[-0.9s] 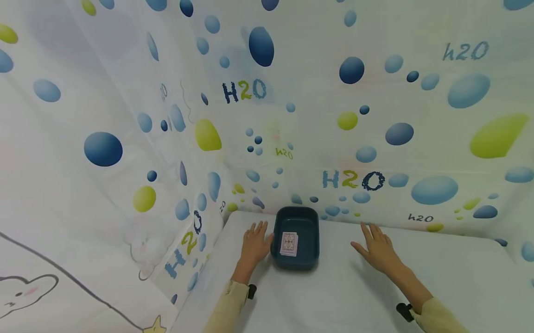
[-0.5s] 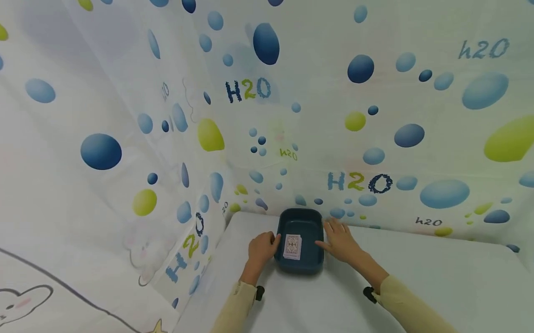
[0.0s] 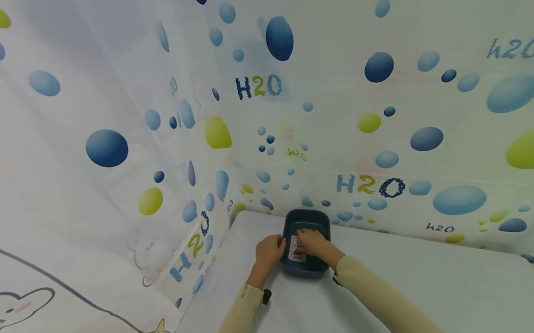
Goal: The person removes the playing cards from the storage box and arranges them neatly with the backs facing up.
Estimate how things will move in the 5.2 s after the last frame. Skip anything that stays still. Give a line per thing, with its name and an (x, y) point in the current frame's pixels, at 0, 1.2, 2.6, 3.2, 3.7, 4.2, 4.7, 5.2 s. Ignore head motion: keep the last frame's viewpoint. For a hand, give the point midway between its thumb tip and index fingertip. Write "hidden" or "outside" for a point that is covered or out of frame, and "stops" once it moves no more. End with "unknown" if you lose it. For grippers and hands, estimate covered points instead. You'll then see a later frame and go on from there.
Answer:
red-backed playing card: (297, 248) (297, 243) (342, 247) (349, 254) (347, 256) stops
right hand: (290, 242) (292, 237) (335, 238) (342, 247) (342, 251) (341, 242) (322, 229) (300, 234)

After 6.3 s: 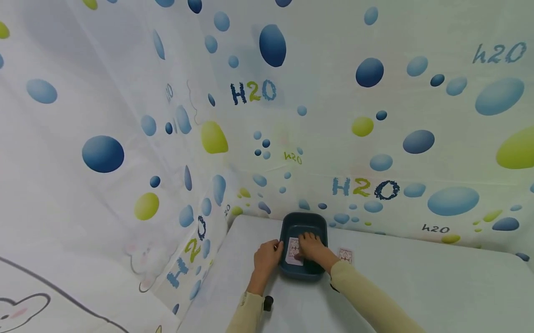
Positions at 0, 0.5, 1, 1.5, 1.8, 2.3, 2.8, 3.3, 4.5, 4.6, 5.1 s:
red-backed playing card: (295, 251) (292, 247) (298, 243) (314, 244) (321, 245) (336, 247) (349, 251) (364, 258) (366, 264) stops
right hand: (291, 247) (289, 239) (297, 236) (312, 236) (320, 237) (333, 239) (347, 243) (361, 250) (361, 249) (358, 244) (333, 236)

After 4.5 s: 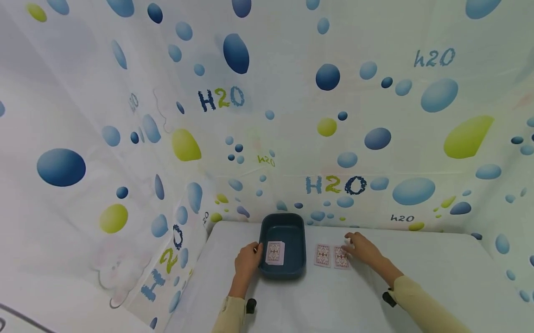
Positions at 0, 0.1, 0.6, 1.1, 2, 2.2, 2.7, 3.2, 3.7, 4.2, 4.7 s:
red-backed playing card: (275, 253) (275, 253) (275, 253) (275, 253) (275, 253) (274, 252) (272, 249) (273, 247) (281, 244) (293, 243) (311, 243)
right hand: (337, 243) (334, 239) (309, 234) (287, 234) (268, 249) (269, 250) (268, 246) (269, 241) (279, 238) (291, 236) (308, 237)

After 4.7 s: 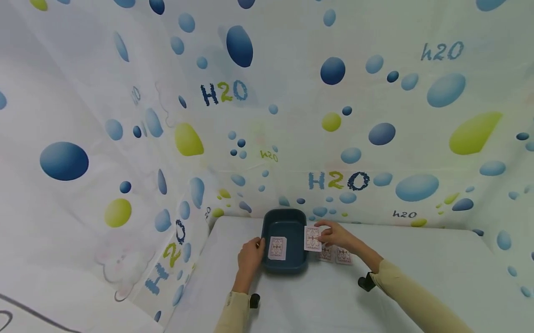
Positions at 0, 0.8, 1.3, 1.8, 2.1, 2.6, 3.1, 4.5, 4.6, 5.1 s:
red-backed playing card: (313, 239) (344, 246) (363, 251) stops
right hand: (310, 233) (340, 240) (356, 245) (355, 247) (356, 241) (333, 232) (311, 228) (272, 243) stops

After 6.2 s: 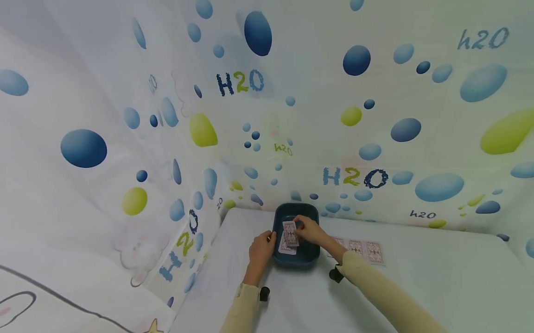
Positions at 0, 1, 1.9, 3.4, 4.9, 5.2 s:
red-backed playing card: (290, 233) (345, 238) (396, 254) stops
right hand: (288, 228) (344, 234) (394, 251) (313, 225) (283, 234) (284, 230)

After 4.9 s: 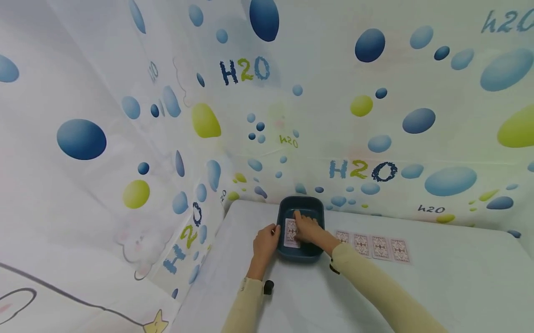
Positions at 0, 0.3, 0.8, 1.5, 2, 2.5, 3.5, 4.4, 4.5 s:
red-backed playing card: (292, 232) (293, 231) (305, 227) (346, 230) (379, 238) (420, 249) (422, 251) stops
right hand: (288, 228) (288, 224) (301, 220) (340, 222) (371, 230) (409, 242) (412, 242) (341, 219) (333, 218)

